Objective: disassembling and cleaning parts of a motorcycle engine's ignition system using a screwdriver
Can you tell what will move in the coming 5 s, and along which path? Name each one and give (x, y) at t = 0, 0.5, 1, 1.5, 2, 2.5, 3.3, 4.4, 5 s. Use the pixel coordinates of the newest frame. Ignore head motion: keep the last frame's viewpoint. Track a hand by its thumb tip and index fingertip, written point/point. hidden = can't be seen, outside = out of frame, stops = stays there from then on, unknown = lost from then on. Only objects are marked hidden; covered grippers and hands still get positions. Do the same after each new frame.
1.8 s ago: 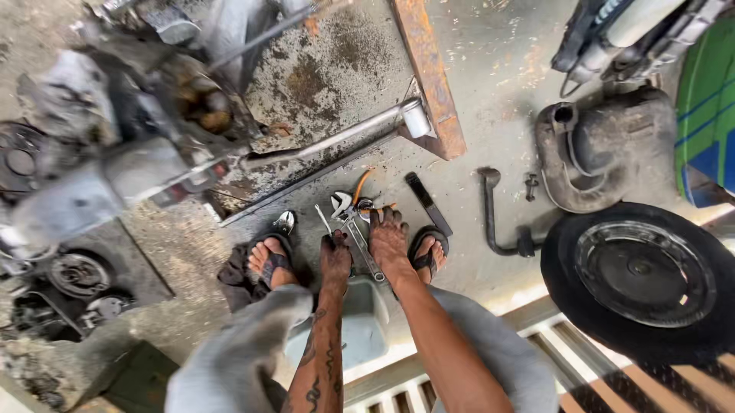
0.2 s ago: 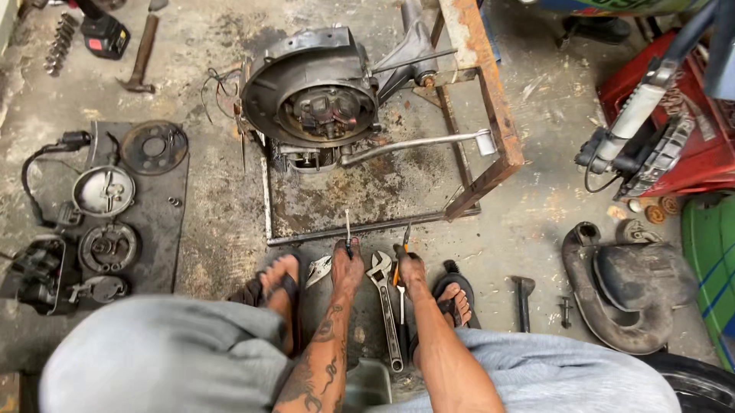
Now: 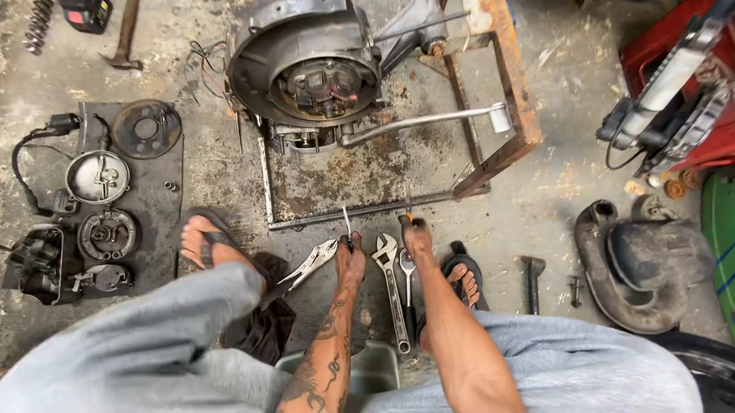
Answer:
blue-handled screwdriver: (349, 237) (338, 247) (359, 255) (367, 256) (353, 249) (358, 258) (347, 249) (332, 246) (342, 202)
orange-handled pliers: (409, 218) (444, 209) (456, 227) stops
ratchet wrench with black grip: (409, 293) (409, 293) (409, 293) (422, 258) (431, 215) (433, 228) stops
silver adjustable wrench: (393, 291) (393, 291) (393, 291) (393, 291) (393, 291) (393, 281) (408, 234) (414, 246) (414, 246)
silver locking pliers: (307, 266) (307, 266) (307, 266) (307, 266) (307, 266) (307, 266) (307, 266) (355, 258) (384, 235)
left hand: (353, 233)/(358, 243) (350, 250)/(343, 255) (368, 257)/(362, 263) (377, 260)/(371, 266) (362, 251)/(357, 256) (364, 257)/(361, 263) (356, 249)/(352, 255) (340, 244)/(339, 258) (342, 204)/(355, 207)
right hand: (397, 218)/(404, 227) (433, 231)/(457, 227) (423, 261)/(444, 251) (419, 274)/(422, 275) (433, 236)/(437, 230) (390, 281)/(397, 272) (407, 217)/(409, 218) (350, 265)/(356, 265) (386, 240)/(394, 244)

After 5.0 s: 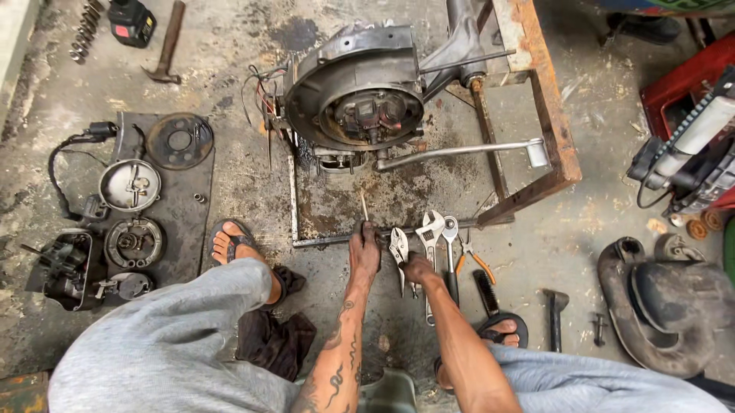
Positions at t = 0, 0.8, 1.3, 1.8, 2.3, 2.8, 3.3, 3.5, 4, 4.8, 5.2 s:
blue-handled screwdriver: (366, 224) (419, 170) (400, 163) (398, 161) (395, 167) (394, 166) (395, 165) (393, 167) (400, 171) stops
silver locking pliers: (401, 257) (414, 268) stops
left hand: (367, 225)/(379, 229) (412, 131)/(415, 155) (408, 130)/(409, 146) (402, 127)/(404, 140) (402, 125)/(412, 132) (401, 126)/(412, 132) (402, 128)/(408, 136) (407, 132)/(409, 140) (407, 139)/(413, 143) (407, 149)/(413, 150) (413, 151)/(419, 151)
right hand: (402, 262)/(410, 267) (421, 173)/(408, 186) (410, 166)/(389, 175) (408, 154)/(383, 166) (407, 160)/(381, 178) (393, 194)/(388, 193) (392, 206)/(389, 195) (390, 204)/(386, 207) (401, 208)/(395, 215) (402, 202)/(402, 214) (398, 208)/(400, 225)

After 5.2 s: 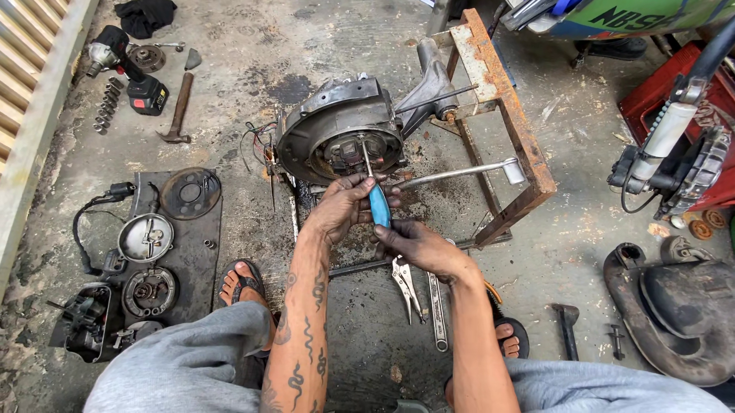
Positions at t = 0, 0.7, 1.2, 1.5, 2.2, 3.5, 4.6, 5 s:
right hand: (373, 229)/(380, 246) (363, 230)/(377, 242) (365, 227)/(377, 244) (375, 230)/(386, 241) (370, 227)/(372, 240) (379, 227)/(382, 227) (379, 228)/(382, 241) (386, 223)/(388, 219)

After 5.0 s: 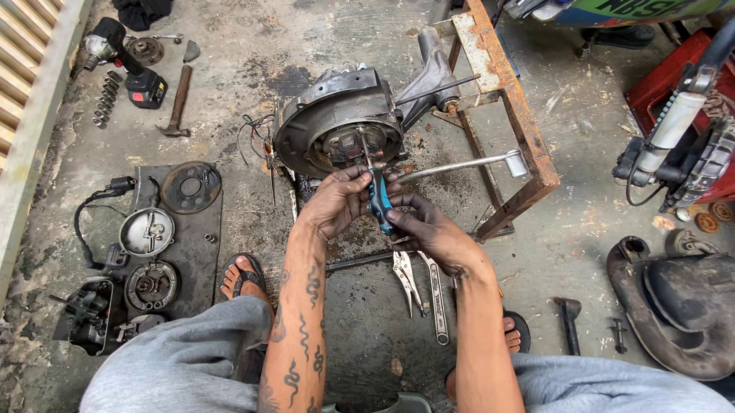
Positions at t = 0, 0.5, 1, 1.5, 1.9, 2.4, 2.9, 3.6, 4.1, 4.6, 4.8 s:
blue-handled screwdriver: (377, 189) (378, 192) (359, 203) (356, 215) (354, 218) (344, 220) (339, 215) (340, 212) (343, 212) (346, 212) (350, 209)
left hand: (377, 175)/(385, 170) (379, 175)/(381, 178) (364, 176)/(369, 170) (367, 186)/(370, 180) (368, 191)/(371, 185) (358, 194)/(363, 188) (346, 188)/(352, 182) (346, 186)/(350, 179) (347, 187)/(352, 178) (349, 185)/(352, 175) (352, 180)/(356, 174)
right hand: (386, 216)/(389, 212) (360, 225)/(379, 234) (374, 147)/(375, 145) (362, 140)/(370, 141) (366, 140)/(373, 139) (364, 137)/(369, 142) (368, 142)/(373, 142) stops

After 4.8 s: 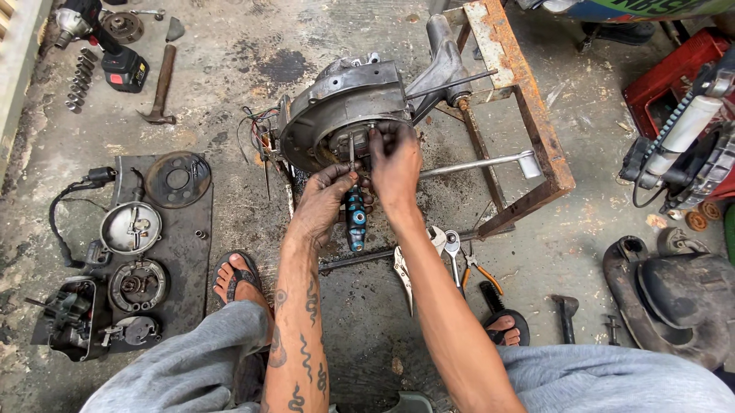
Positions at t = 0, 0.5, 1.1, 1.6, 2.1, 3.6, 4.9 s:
blue-handled screwdriver: (355, 204) (376, 189) (381, 191) (379, 196) (389, 192) (386, 182) (383, 184)
left hand: (358, 174)/(361, 167) (386, 156)/(390, 159) (384, 149)/(384, 148) (372, 150)/(380, 157) (373, 131)/(360, 138) (355, 138)/(367, 126) (365, 126)/(365, 125)
right hand: (376, 136)/(379, 137) (373, 200)/(370, 218) (383, 192)/(374, 216) (375, 224)/(371, 222) (378, 225)/(397, 196) (387, 202)/(388, 187) (377, 213)/(392, 176)

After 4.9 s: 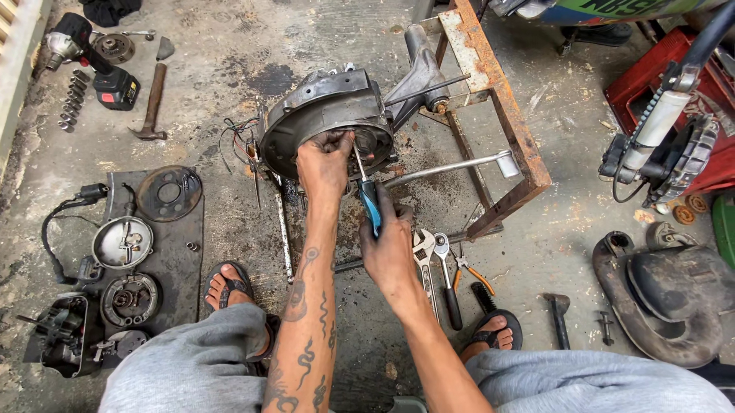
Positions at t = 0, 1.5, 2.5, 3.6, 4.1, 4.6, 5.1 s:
right hand: (363, 221)/(377, 185) (378, 208)/(372, 189) (378, 207)/(370, 188) (381, 206)/(374, 186) (385, 203)/(373, 195) (381, 187)/(352, 196) (374, 183)/(355, 200)

